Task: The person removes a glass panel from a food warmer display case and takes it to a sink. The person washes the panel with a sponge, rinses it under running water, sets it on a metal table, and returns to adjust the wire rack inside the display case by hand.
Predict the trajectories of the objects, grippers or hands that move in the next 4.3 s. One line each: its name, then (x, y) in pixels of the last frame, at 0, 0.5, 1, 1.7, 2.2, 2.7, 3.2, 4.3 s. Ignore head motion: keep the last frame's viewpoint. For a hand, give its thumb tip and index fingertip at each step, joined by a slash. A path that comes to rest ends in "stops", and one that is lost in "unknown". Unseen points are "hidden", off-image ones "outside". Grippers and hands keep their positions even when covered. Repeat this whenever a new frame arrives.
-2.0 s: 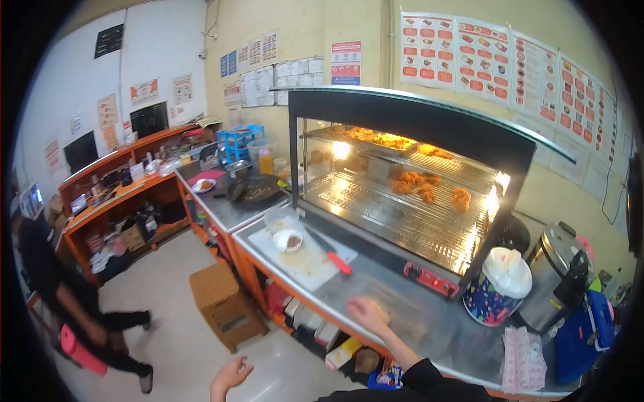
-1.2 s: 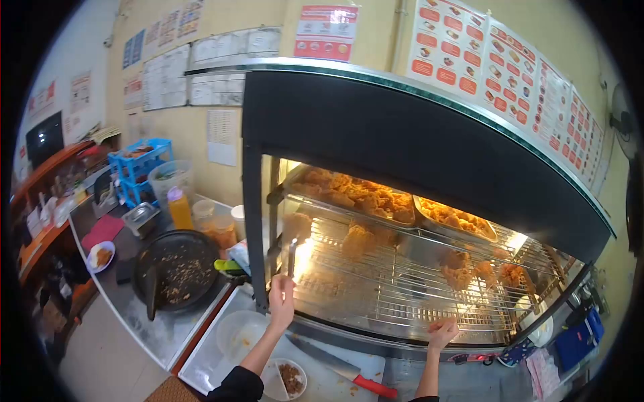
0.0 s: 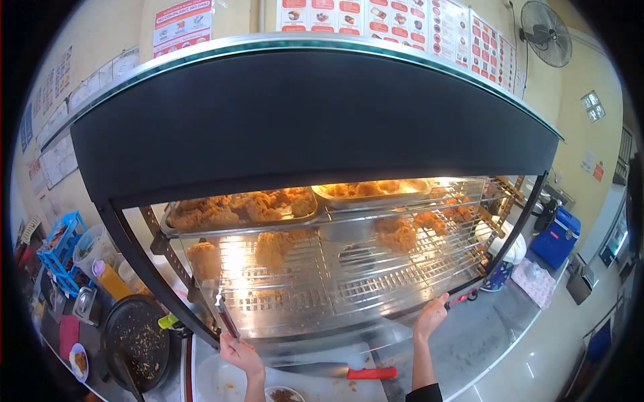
glass panel with red handle: (327, 291) (429, 330) (553, 343) (609, 294) (598, 242) (585, 220) (558, 208) (541, 220)
left hand: (222, 334)/(236, 344) outside (545, 337)/(539, 348) (602, 265)/(598, 271) (593, 228)/(591, 231) (581, 207)/(579, 208) (569, 198)/(566, 198) (557, 191)/(554, 190)
right hand: (447, 297)/(431, 314) (528, 359)/(516, 377) unknown

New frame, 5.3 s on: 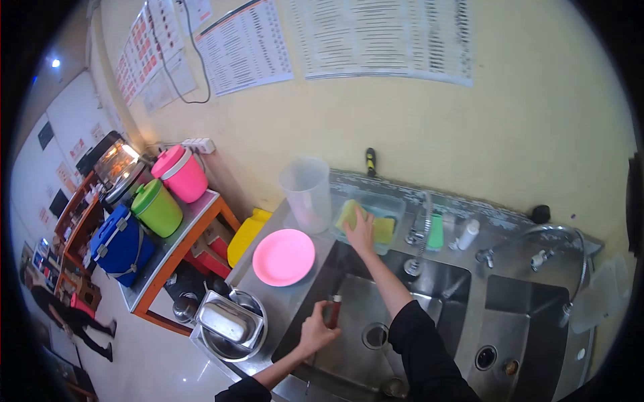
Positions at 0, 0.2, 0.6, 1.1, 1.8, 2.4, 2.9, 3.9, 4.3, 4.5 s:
glass panel with red handle: (362, 327) (356, 321) (346, 315) (347, 320) (358, 314) (365, 313) (374, 313) (376, 308) (366, 310) (366, 308)
yellow-green sponge: (349, 214) (355, 213) (358, 213) (332, 283) (339, 268) (350, 260) (377, 271) (381, 343) (388, 346) (390, 301)
left hand: (337, 328)/(328, 304) (335, 327)/(326, 300) (322, 322)/(316, 296) (323, 321)/(319, 296) (326, 325)/(325, 299) (335, 328)/(333, 300) (346, 332)/(342, 303) (345, 330)/(338, 302) (335, 329)/(331, 301) (337, 328)/(334, 299)
right hand: (349, 225)/(358, 210) (339, 225)/(348, 209) (350, 218)/(350, 203) (330, 292)/(331, 276) (337, 278)/(336, 263) (352, 271)/(354, 257) (376, 270)/(383, 260) (377, 339)/(386, 328) (379, 337)/(392, 331) (381, 308)/(391, 303)

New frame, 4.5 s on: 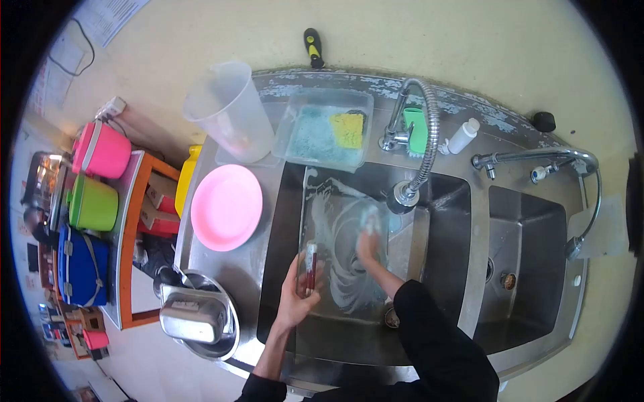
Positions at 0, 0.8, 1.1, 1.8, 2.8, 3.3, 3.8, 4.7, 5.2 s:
glass panel with red handle: (348, 256) (383, 261) (386, 258) (384, 257) (380, 265) (385, 266) (384, 269) (380, 275) (376, 274)
yellow-green sponge: (369, 219) (369, 252) (366, 275) (358, 295) (342, 306) (344, 306) (341, 314) (347, 336) (328, 358)
round metal sink strainer: (391, 318) (391, 318) (391, 318) (391, 318) (413, 320) (485, 239) (484, 198) stops
left hand: (318, 293)/(302, 254) (352, 285)/(342, 249) (348, 271)/(344, 247) (309, 259)/(345, 246) (352, 285)/(340, 245) (354, 287)/(344, 246) (350, 276)/(346, 249) (330, 260)/(358, 251) (372, 286)/(373, 266)
right hand: (362, 234)/(373, 224) (362, 262)/(373, 243) (358, 281)/(365, 263) (346, 296)/(356, 281) (409, 309)/(409, 307) (495, 243)/(495, 233) (351, 309)/(361, 281) (339, 343)/(328, 331) (330, 369)/(324, 363)

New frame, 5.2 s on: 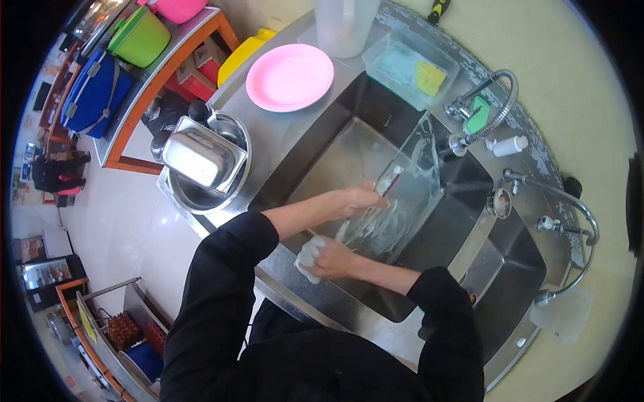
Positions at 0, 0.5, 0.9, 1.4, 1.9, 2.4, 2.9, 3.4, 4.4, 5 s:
glass panel with red handle: (394, 201) (389, 215) (383, 212) (386, 204) (382, 199) (385, 204) (409, 196) (400, 196) stops
yellow-green sponge: (311, 258) (398, 178) (404, 61) (373, 120) (423, 130) (433, 175) (422, 207) (421, 215) (382, 191) (385, 235)
left hand: (387, 209)/(393, 194) (388, 186)/(394, 195) (379, 211)/(389, 185) (379, 208)/(386, 173) (371, 204)/(374, 169) (367, 201)/(369, 169) (380, 196)/(382, 167) (371, 197)/(374, 170) (365, 164)/(377, 177) (379, 196)/(376, 172)
right hand: (306, 271)/(304, 262) (388, 177)/(399, 162) (386, 66)/(401, 48) (374, 124)/(369, 108) (416, 131)/(427, 121) (416, 157)/(422, 154) (416, 203)/(421, 209) (416, 209)/(417, 216) (367, 200)/(377, 187) (376, 239)/(386, 232)

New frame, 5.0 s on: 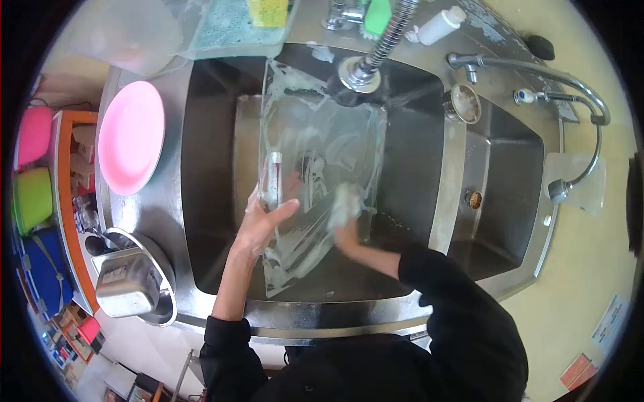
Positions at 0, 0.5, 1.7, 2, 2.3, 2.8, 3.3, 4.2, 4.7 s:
glass panel with red handle: (320, 181) (327, 181) (349, 198) (348, 221) (341, 263) (336, 288) (328, 293) (312, 274) (324, 269)
yellow-green sponge: (345, 204) (341, 187) (491, 155) (442, 111) (453, 197) (441, 275) (437, 285) (424, 274) (207, 279)
left hand: (296, 204)/(279, 168) (295, 203)/(277, 172) (276, 198)/(293, 140) (284, 230)/(307, 178) (295, 266)/(335, 229) (327, 323)/(294, 337) (313, 280)/(311, 275) (305, 261)/(312, 257) (317, 261)/(304, 244)
right hand: (338, 214)/(344, 199) (330, 189)/(336, 182) (484, 162)/(485, 135) (439, 129)/(426, 88) (436, 218)/(433, 198) (427, 283)/(424, 276) (424, 291)/(420, 287) (408, 285)/(415, 272) (225, 281)/(177, 271)

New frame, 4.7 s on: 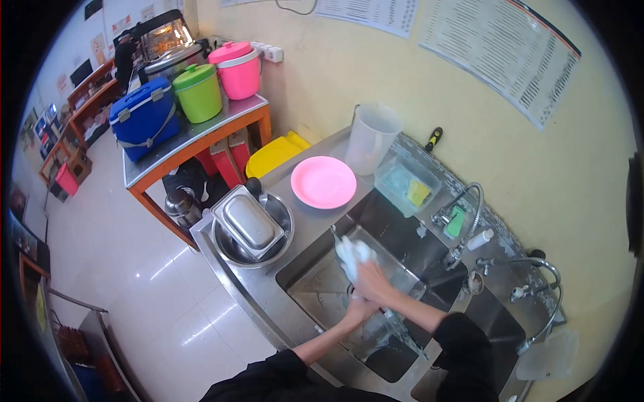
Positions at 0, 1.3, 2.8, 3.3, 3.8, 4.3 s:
glass panel with red handle: (380, 307) (352, 295) (340, 284) (339, 284) (335, 276) (339, 278)
yellow-green sponge: (352, 256) (370, 330) (341, 259) (338, 275) (354, 257) (380, 302)
left hand: (385, 296)/(380, 290) (337, 298)/(338, 304) (341, 304)/(342, 304) (341, 306)/(340, 308) (343, 310)/(342, 310) (341, 304)/(342, 308)
right hand: (353, 265)/(349, 241) (362, 331)/(364, 321) (339, 263)/(336, 253) (336, 282)/(343, 270) (343, 260)/(346, 255) (376, 300)/(375, 298)

